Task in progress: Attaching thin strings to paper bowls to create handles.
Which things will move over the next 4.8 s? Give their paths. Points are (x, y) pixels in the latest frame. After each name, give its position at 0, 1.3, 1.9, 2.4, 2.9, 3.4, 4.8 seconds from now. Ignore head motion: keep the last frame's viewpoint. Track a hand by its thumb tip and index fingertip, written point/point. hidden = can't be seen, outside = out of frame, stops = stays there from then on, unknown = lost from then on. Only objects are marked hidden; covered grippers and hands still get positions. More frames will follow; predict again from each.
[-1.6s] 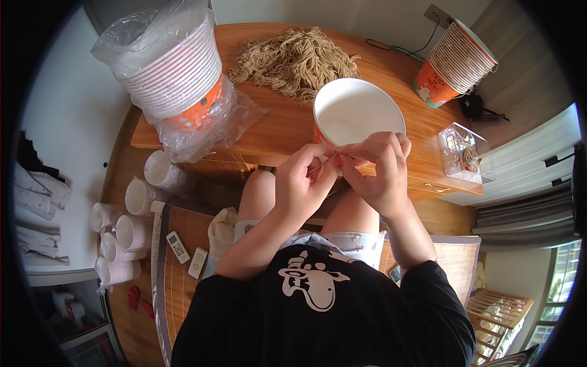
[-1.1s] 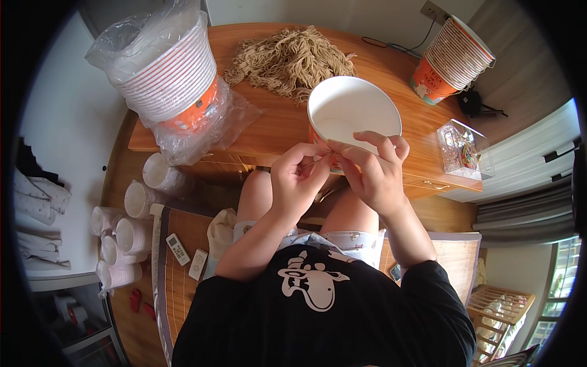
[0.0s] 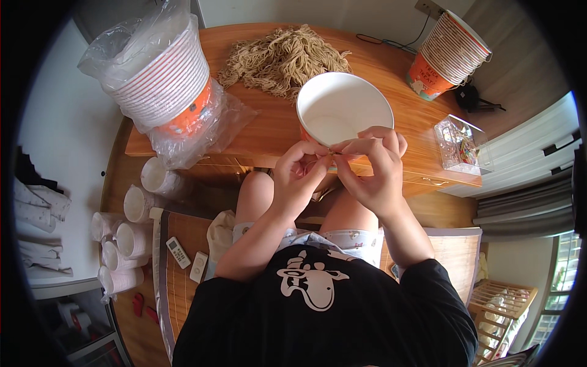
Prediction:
thin beige string: (330, 152) (331, 155) (331, 155) (333, 153) (334, 155) (332, 170) (343, 173)
left hand: (325, 161)/(325, 154) (326, 163)/(324, 159) (328, 161)/(326, 158) (330, 161)/(327, 158) (325, 158)/(325, 154) (334, 157)/(340, 145) (342, 163)/(347, 157)
right hand: (339, 158)/(344, 150) (341, 158)/(339, 150) (344, 153)/(352, 143) (342, 155)/(353, 144) (347, 157)/(359, 146) (345, 164)/(357, 158) (338, 193)/(358, 181)

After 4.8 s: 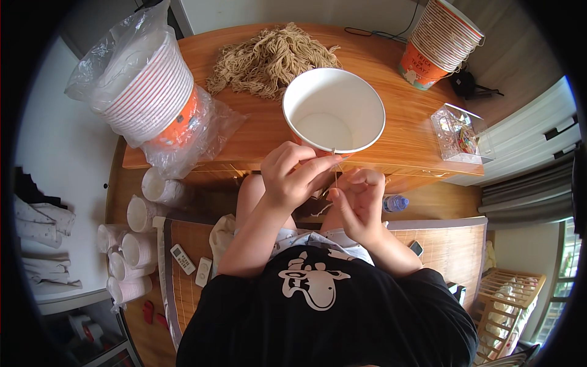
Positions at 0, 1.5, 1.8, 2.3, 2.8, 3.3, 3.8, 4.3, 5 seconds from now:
orange paper bowl with white inside: (333, 113) (343, 180) (343, 183) (347, 186) (337, 190) (345, 181) (347, 186) (345, 166) (341, 165)
thin beige string: (335, 172) (365, 218) (365, 225) (358, 229) (348, 224) (348, 204) (338, 224) (321, 209) (335, 225)
left hand: (333, 162)/(337, 157) (340, 257)/(321, 241) (347, 261)/(329, 247) (317, 245)/(300, 235) (305, 229)/(285, 223) (298, 216)/(281, 212) (301, 206)/(284, 203) (328, 188)/(305, 191) (342, 205)/(310, 218)
right hand: (331, 193)/(350, 180) (386, 160)/(385, 169) (385, 160)/(387, 172) (397, 162)/(380, 158) (378, 165)/(369, 162) (423, 151)/(420, 147) (462, 141)/(463, 136) (321, 247)/(345, 216) (326, 225)/(345, 222)

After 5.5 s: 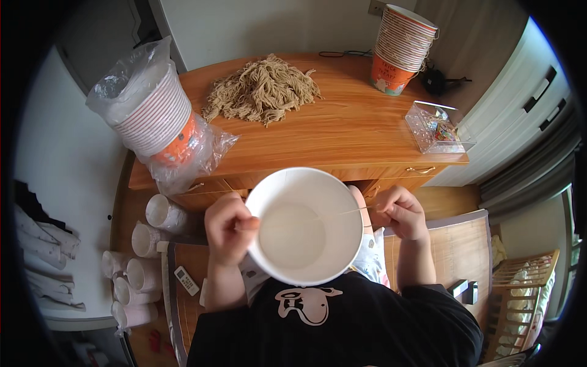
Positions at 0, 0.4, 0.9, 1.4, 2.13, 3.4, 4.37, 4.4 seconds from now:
orange paper bowl with white inside: (303, 225) (298, 233) (340, 142) (329, 133) (329, 133) (329, 133) (318, 128) (318, 128)
thin beige string: (353, 211) (309, 211) (365, 127) (337, 130) (345, 140) (343, 139) (342, 107) (342, 104)
left hand: (263, 219)/(243, 225) (266, 164)/(264, 185) (296, 186)/(296, 185) (323, 198)/(344, 200) (291, 170)/(306, 163) (310, 178)/(314, 201) (303, 160)/(301, 162) (303, 159)/(300, 161)
right hand: (383, 209)/(376, 204) (349, 246)/(343, 217) (341, 167)/(350, 159) (337, 180)/(330, 161) (333, 196)/(326, 188) (335, 184)/(330, 168) (324, 145)/(316, 131) (326, 140)/(318, 127)

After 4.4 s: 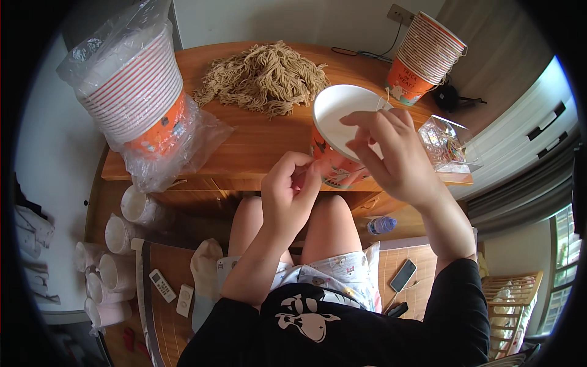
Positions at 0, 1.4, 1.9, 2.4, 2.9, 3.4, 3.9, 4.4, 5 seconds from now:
orange paper bowl with white inside: (348, 131) (358, 126) (354, 126) (359, 130) (363, 133) (368, 136) stops
thin beige string: (380, 107) (368, 123) (358, 120) (357, 125) (367, 129) (372, 132) (382, 129) stops
left hand: (318, 167)/(314, 169) (317, 152)/(328, 156) (320, 158)/(325, 154) (337, 170)/(338, 161) (344, 175)/(346, 168) (343, 174)/(344, 168) (343, 172)/(344, 166) (342, 175)/(340, 168) (346, 176)/(345, 170)
right hand: (355, 148)/(350, 131) (332, 177)/(330, 156) (348, 167)/(346, 151) (355, 180)/(363, 171) (345, 196)/(350, 187) (362, 186)/(367, 178) (359, 182)/(367, 177) (355, 179)/(358, 168) (356, 180)/(357, 166)

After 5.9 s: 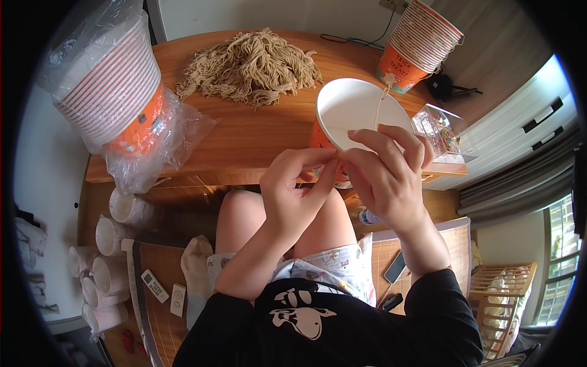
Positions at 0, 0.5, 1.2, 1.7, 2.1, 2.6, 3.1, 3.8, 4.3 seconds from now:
thin beige string: (378, 113) (378, 112) (376, 113) (375, 112) (375, 112) (373, 113) (374, 115) (371, 123) hidden
left hand: (333, 164)/(331, 155) (335, 170)/(334, 159) (335, 172)/(336, 163) (332, 166)/(332, 160) (335, 167)/(335, 160) (338, 165)/(338, 156) (343, 164)/(344, 158) (345, 171)/(345, 154) (331, 149)/(336, 144)
right hand: (348, 168)/(348, 153) (350, 168)/(348, 152) (351, 172)/(346, 151) (351, 168)/(346, 148) (352, 169)/(349, 150) (358, 163)/(354, 148) (356, 165)/(354, 150) (358, 175)/(363, 162) (355, 179)/(358, 174)

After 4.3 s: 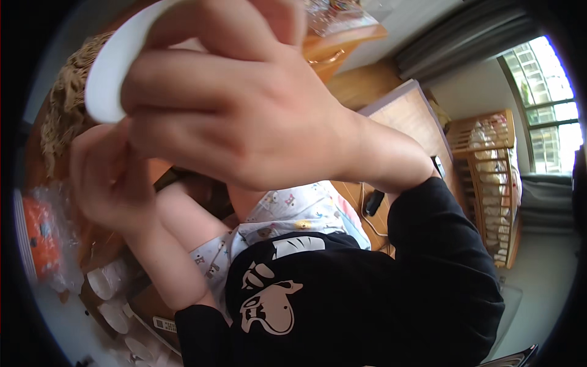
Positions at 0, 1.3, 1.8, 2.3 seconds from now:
orange paper bowl with white inside: (124, 64) (104, 88) (110, 73) (175, 68)
left hand: (132, 130)/(127, 122) (102, 151)/(83, 153) (114, 155)/(91, 150) (138, 130)/(128, 129)
right hand: (153, 156)/(154, 145) (180, 159)/(177, 152) (195, 174)/(182, 166) (227, 77)/(238, 67)

